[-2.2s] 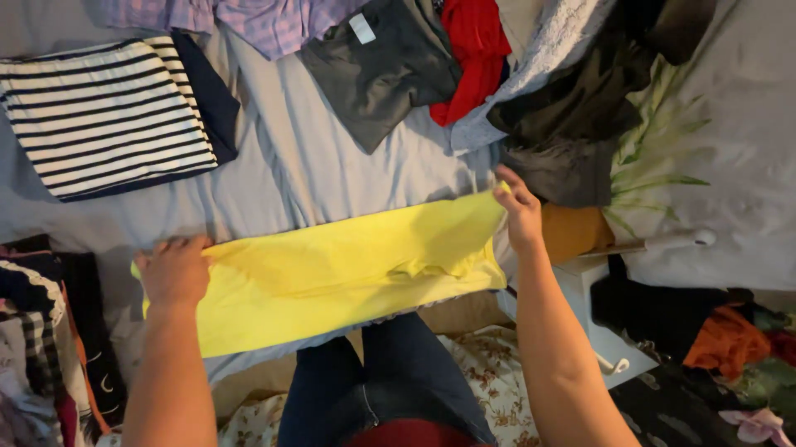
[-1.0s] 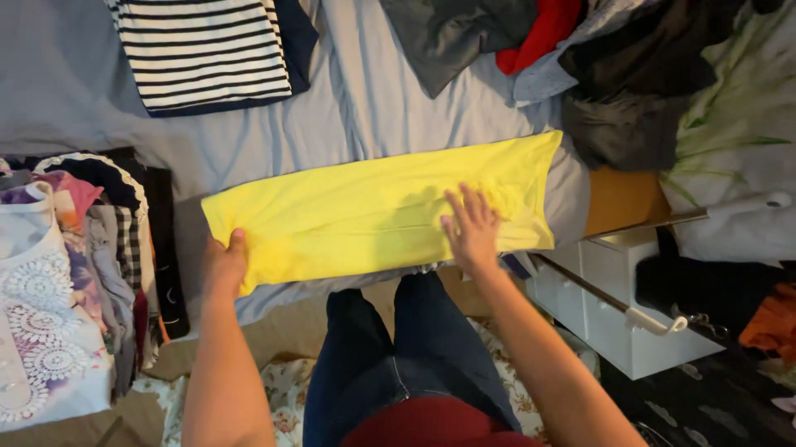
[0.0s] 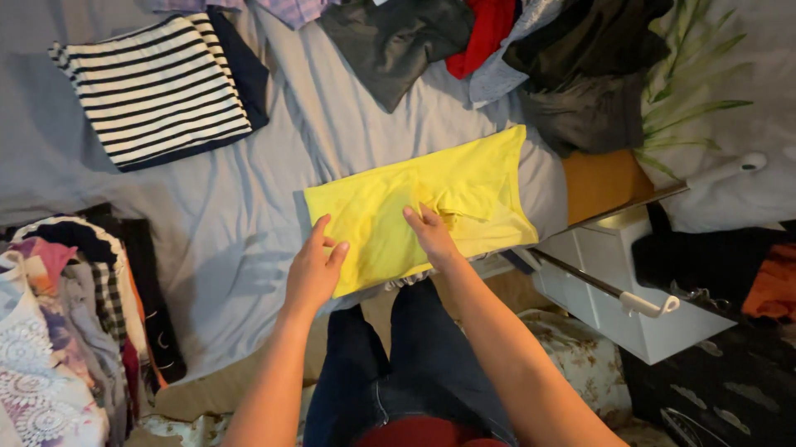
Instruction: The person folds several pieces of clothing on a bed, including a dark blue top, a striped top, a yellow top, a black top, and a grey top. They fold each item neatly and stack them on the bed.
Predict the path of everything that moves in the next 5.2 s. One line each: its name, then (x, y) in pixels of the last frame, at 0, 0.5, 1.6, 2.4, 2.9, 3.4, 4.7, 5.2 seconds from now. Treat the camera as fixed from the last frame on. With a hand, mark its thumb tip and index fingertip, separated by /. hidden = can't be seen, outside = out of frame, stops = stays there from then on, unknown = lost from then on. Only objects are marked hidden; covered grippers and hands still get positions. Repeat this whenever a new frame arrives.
yellow top: (417, 209) (456, 188) (458, 183) (463, 140) (412, 170) (449, 264) hidden outside
left hand: (347, 250)/(325, 218) (380, 250)/(371, 226) (375, 211)/(357, 217) (464, 280)/(470, 273) (372, 227)/(339, 210) (371, 260)/(375, 234) outside outside
right hand: (406, 211)/(398, 204) (491, 190)/(481, 186) (478, 191)/(474, 193) (495, 177)/(449, 172) (440, 208)/(443, 189) (467, 261)/(461, 229) outside (105, 445)/(111, 385)

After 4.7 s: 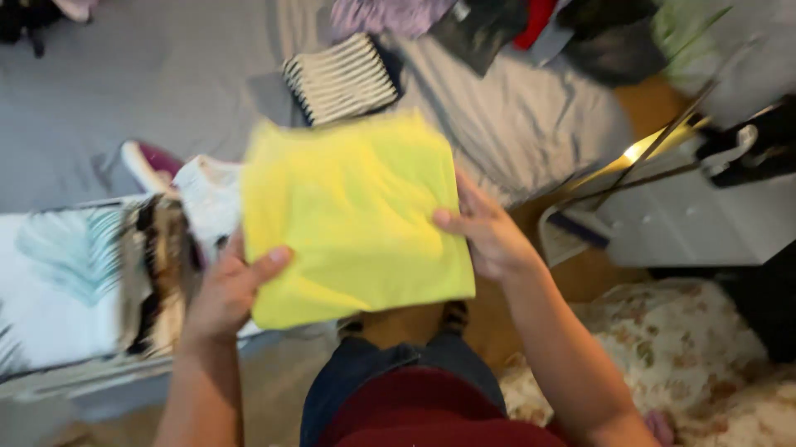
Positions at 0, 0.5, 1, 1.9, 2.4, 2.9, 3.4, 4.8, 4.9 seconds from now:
yellow top: (354, 221) (258, 224) (258, 236) (253, 227) stops
black top: (609, 17) (609, 17) (609, 17) (609, 17) (609, 17) (609, 17) (609, 17) (702, 259) (688, 246)
left hand: (288, 249)/(285, 200) (209, 275)/(212, 250) (200, 290)/(207, 265) (430, 233)/(427, 215) (485, 199)/(483, 195) (540, 37)/(535, 32) (563, 61)/(559, 60) (713, 273)/(693, 262) (680, 286)/(667, 277)
right hand: (434, 218)/(426, 156) (321, 263)/(320, 231) (332, 278)/(331, 242) (474, 249)/(469, 234) (556, 217)/(548, 208) (569, 89)/(564, 87) (571, 82)/(557, 90) (761, 247)/(753, 226) outside

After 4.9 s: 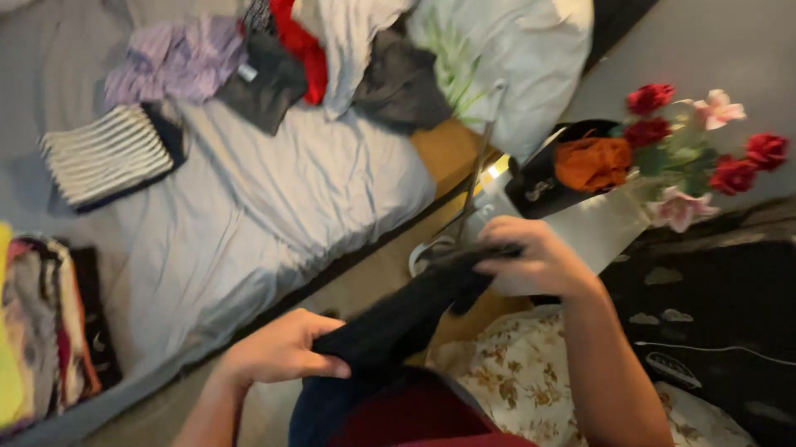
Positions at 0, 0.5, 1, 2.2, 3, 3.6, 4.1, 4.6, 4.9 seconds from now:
black top: (404, 317) (346, 275) (296, 201) (298, 221) (206, 89) (263, 183) (278, 221) (277, 216) (298, 229)
left hand: (347, 379)/(356, 363) (182, 344)/(194, 342) (181, 197)/(168, 175) (210, 251)/(209, 266) (14, 158)/(15, 171) (164, 271)/(151, 272) (189, 323)/(166, 308) (189, 291)/(193, 291) (161, 269)/(158, 263)
right hand: (486, 282)/(485, 263) (454, 203)/(445, 188) (382, 112)/(383, 85) (391, 170)/(399, 172) outside (390, 175)/(399, 166) (421, 208)/(425, 193) (359, 203)/(349, 181) (368, 179)/(365, 157)

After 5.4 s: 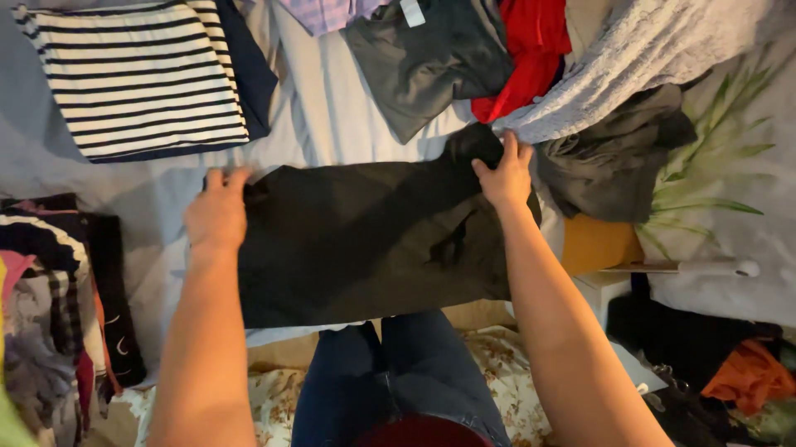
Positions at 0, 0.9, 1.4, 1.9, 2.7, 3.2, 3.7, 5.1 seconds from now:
black top: (373, 242) (373, 249) (371, 272) (379, 268) (378, 264) (387, 261) (375, 245) (353, 253)
left hand: (236, 197)/(245, 173) (218, 223)/(207, 215) (215, 276)/(210, 257) (263, 290)/(263, 269) (308, 243)/(296, 217) (253, 247)/(241, 231) (209, 231)/(190, 210) (314, 224)/(337, 212)
right hand: (474, 162)/(508, 128) (527, 184)/(524, 160) (522, 269)/(526, 257) (532, 274)/(527, 264) (530, 203)/(532, 204) (546, 204)/(544, 210) (544, 194)/(560, 190) (469, 267)/(450, 233)

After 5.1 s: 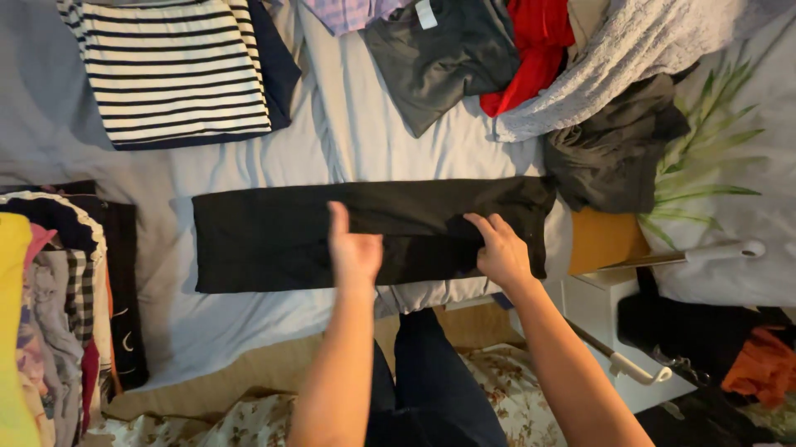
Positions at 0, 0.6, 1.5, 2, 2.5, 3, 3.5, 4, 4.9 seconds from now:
black top: (373, 233) (374, 233) (395, 219) (400, 208) (401, 213) (380, 213) (393, 216) (483, 212) (470, 203)
left hand: (337, 204)/(358, 194) (190, 214)/(181, 197) (286, 212)/(247, 187) (406, 231)/(406, 202) (377, 195)/(354, 167) (231, 202)/(179, 212) (253, 207)/(236, 195) (525, 285)/(512, 233) (408, 222)/(384, 199)
right hand: (487, 248)/(468, 214) (490, 267)/(467, 216) (546, 201)/(559, 200) (561, 167)/(568, 164) (493, 239)/(501, 216) (415, 219)/(430, 180) (416, 225)/(430, 190) (545, 211)/(519, 207) (544, 198)/(549, 187)

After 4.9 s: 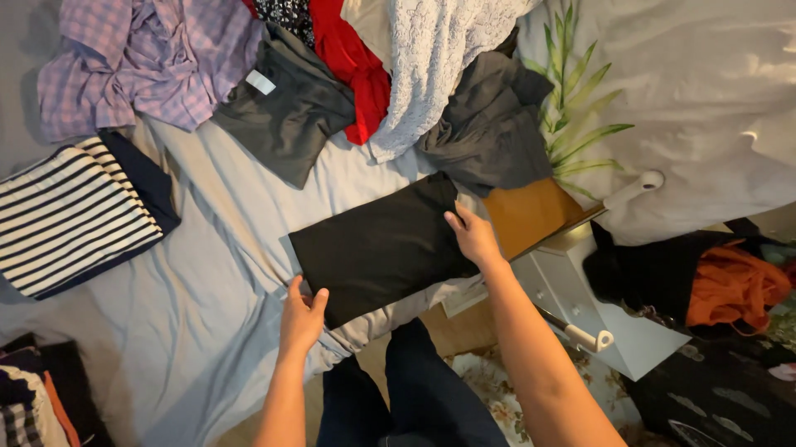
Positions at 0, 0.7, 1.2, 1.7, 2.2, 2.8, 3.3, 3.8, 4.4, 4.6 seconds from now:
black top: (379, 248) (387, 243) (409, 281) (420, 423) outside outside outside outside outside outside
left hand: (325, 291)/(301, 276) (352, 251)/(343, 254) (421, 434)/(435, 385) outside/(367, 404) outside outside outside outside outside outside
right hand: (448, 215)/(454, 200) (408, 230)/(430, 214) (455, 225)/(420, 222) (565, 400)/(469, 340) outside outside outside outside outside outside

